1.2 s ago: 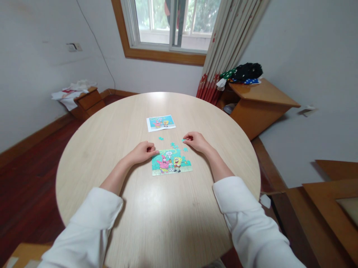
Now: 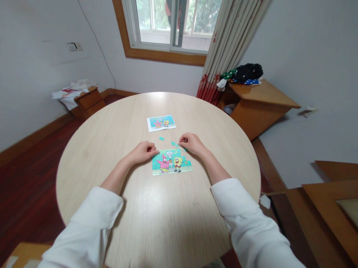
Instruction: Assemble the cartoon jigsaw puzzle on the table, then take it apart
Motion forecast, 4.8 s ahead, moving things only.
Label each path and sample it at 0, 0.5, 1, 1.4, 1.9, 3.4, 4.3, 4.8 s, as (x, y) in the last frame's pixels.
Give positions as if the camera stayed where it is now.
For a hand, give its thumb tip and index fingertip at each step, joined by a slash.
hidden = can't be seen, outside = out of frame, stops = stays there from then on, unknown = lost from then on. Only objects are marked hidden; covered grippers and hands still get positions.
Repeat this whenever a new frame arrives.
turquoise puzzle piece: (173, 144) (173, 144) (172, 144) (180, 146) (183, 152) (186, 148) (191, 141) (191, 140)
right hand: (179, 144)/(180, 144) (172, 145)/(174, 144) (172, 146)/(172, 144) (179, 145)/(180, 144) (184, 151)/(186, 149) (186, 147)/(189, 145) (190, 140)/(194, 139) (192, 140)/(195, 138)

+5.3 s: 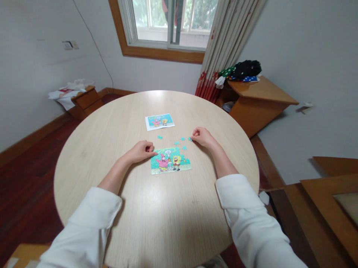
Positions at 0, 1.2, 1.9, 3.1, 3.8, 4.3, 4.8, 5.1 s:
turquoise puzzle piece: (183, 139) (184, 139) (183, 138) (183, 153) stops
right hand: (191, 138)/(194, 136) (184, 139)/(183, 139) (183, 140)/(183, 139) (182, 154)/(183, 153) (183, 153)/(183, 153) (183, 153)/(183, 153) (180, 145)/(185, 144) (184, 133)/(190, 135)

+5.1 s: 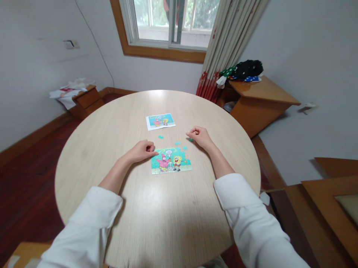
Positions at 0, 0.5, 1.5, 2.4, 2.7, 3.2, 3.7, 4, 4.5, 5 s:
right hand: (184, 133)/(191, 135) (183, 137)/(182, 137) (183, 141)/(179, 143) (182, 142)/(180, 142) (184, 136)/(182, 138) (180, 143)/(182, 141) (179, 142)/(182, 140) (180, 148)/(181, 146) stops

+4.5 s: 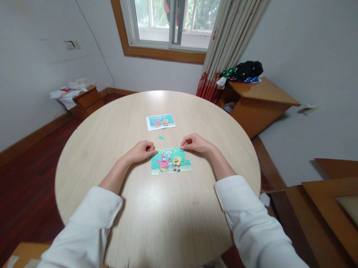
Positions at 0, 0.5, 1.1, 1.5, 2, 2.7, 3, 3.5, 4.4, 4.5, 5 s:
turquoise puzzle piece: hidden hidden hidden hidden hidden hidden (191, 140) (191, 140) (183, 147) stops
right hand: (180, 150)/(182, 149) (180, 149)/(181, 149) (181, 149)/(182, 150) (182, 150)/(183, 149) (178, 149)/(180, 148) (184, 143)/(188, 144) (191, 132)/(194, 134) (189, 143)/(190, 141) (182, 145)/(183, 144) (182, 146)/(183, 145) (185, 145)/(187, 144)

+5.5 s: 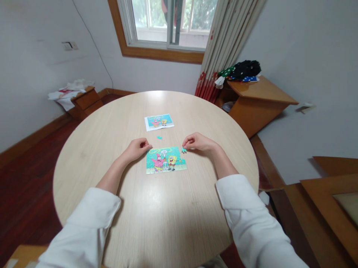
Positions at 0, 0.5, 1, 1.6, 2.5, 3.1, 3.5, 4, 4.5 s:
turquoise puzzle piece: (184, 150) (184, 153) (182, 157) stops
turquoise puzzle piece: hidden hidden hidden hidden hidden hidden (188, 146) (186, 145) (180, 149)
left hand: (152, 146)/(146, 149) (152, 146)/(145, 149) (152, 146)/(146, 149) (152, 146)/(145, 149) (154, 154)/(146, 152) stops
right hand: (184, 150)/(184, 148) (186, 154)/(184, 151) (184, 157)/(184, 155) (186, 156)/(184, 155) (186, 157)/(184, 156) (185, 158)/(185, 157) (188, 145)/(190, 143) (186, 148)/(186, 144) (179, 148)/(180, 148)

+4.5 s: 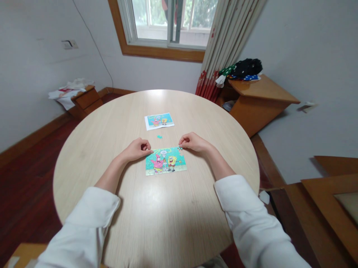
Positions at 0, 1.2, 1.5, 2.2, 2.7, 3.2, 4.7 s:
turquoise puzzle piece: (159, 136) (159, 136) (159, 136) (159, 136) (160, 137) (174, 136) (183, 153)
right hand: (179, 147)/(180, 147) (180, 148)/(180, 148) (180, 148)/(181, 148) (179, 138)/(181, 140) (160, 142)/(158, 140) (173, 137)/(173, 136) (182, 153)/(182, 150)

